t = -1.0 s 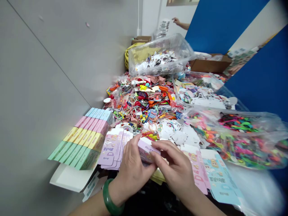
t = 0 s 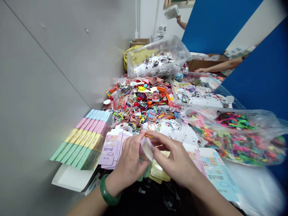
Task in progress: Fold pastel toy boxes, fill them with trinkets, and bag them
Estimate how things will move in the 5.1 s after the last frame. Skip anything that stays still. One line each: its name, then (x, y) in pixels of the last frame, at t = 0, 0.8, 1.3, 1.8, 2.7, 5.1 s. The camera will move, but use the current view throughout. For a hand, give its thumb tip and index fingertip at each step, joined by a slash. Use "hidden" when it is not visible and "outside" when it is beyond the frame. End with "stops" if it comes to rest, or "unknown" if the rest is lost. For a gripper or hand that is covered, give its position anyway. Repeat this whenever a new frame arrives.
purple toy box: (146, 149) (142, 144) (138, 143) (145, 154) (159, 148) hidden
left hand: (144, 156)/(145, 134) (145, 149)/(141, 132) (139, 149)/(135, 130) (140, 146)/(145, 133) (143, 145)/(141, 129) unknown
right hand: (153, 148)/(146, 133) (150, 149)/(143, 142) (141, 150)/(135, 138) (153, 138)/(149, 131) (154, 136)/(154, 140) (177, 96)/(180, 94)

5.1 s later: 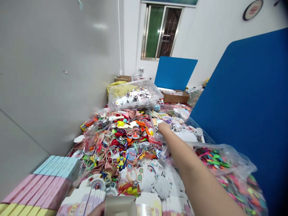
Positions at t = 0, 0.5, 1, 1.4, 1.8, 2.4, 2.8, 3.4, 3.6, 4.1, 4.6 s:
blue and gray card: hidden (160, 122) (171, 121) (134, 184) outside hidden hidden hidden hidden hidden hidden
right hand: (157, 129)/(159, 127) (162, 121)/(165, 120) (173, 117)/(174, 118) (154, 172)/(156, 171) outside (207, 166)/(203, 166) (178, 176)/(177, 179) (162, 162)/(162, 165) (157, 172)/(160, 177) (175, 171)/(174, 170) (204, 160)/(205, 162)

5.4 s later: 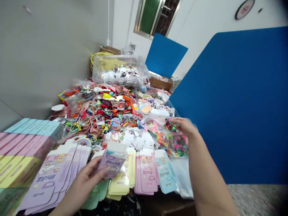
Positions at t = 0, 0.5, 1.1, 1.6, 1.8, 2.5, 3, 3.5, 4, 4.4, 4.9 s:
purple toy box: (112, 161) (117, 158) (104, 166) (102, 163) (101, 163) (101, 164) (99, 163) (92, 166) (99, 177) (100, 181) (103, 182)
blue plastic trinket: hidden hidden hidden (139, 122) (142, 124) (127, 135) (96, 154) (98, 165) (100, 176) (103, 180) (105, 183)
left hand: (108, 165)/(110, 156) (113, 162)/(115, 153) (105, 168)/(107, 160) (99, 165)/(102, 159) (96, 165)/(99, 159) (98, 164)/(101, 159) (97, 167)/(99, 158) (94, 172)/(96, 160) (96, 190)/(101, 171) (97, 195)/(100, 177) (100, 197)/(102, 181)

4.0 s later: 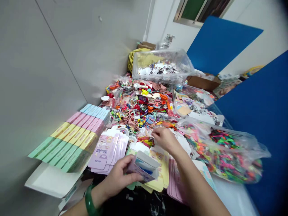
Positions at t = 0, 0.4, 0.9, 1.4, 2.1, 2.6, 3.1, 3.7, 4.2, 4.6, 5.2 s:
purple toy box: (144, 168) (144, 171) (147, 174) (142, 169) (133, 152) (138, 157) (137, 156) (138, 161) (136, 158) (109, 173) outside
blue plastic trinket: (145, 167) (147, 172) (149, 176) hidden hidden (140, 156) hidden hidden hidden hidden hidden
small shiny teal trinket: hidden hidden hidden (145, 116) (136, 147) hidden hidden hidden hidden hidden hidden
left hand: (144, 179)/(144, 163) (144, 184)/(143, 168) (146, 186)/(144, 172) (142, 179)/(142, 165) (135, 158)/(134, 149) (136, 162)/(135, 152) unknown
right hand: (155, 133)/(153, 136) (141, 123)/(139, 119) (141, 119)/(142, 115) (144, 115)/(144, 115) (148, 146)/(140, 146) (152, 159)/(146, 151) (141, 157)/(140, 153) (144, 164)/(140, 160) (145, 166)/(137, 162) (125, 169)/(115, 167) outside

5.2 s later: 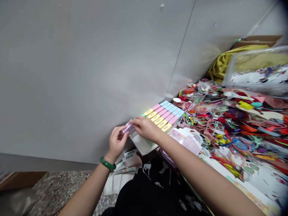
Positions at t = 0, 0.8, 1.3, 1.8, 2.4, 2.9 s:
purple toy box: (128, 128) (130, 127) (130, 126) (129, 130) (129, 136) (130, 129)
left hand: (128, 133)/(128, 127) (130, 132)/(131, 128) (130, 131)/(130, 127) (133, 138)/(129, 132) (133, 136)/(133, 134) (135, 131)/(133, 133)
right hand: (134, 125)/(128, 123) (136, 127)/(135, 127) (135, 127)/(134, 126) (128, 132)/(128, 127) (128, 134)/(129, 131) (134, 130)/(131, 127)

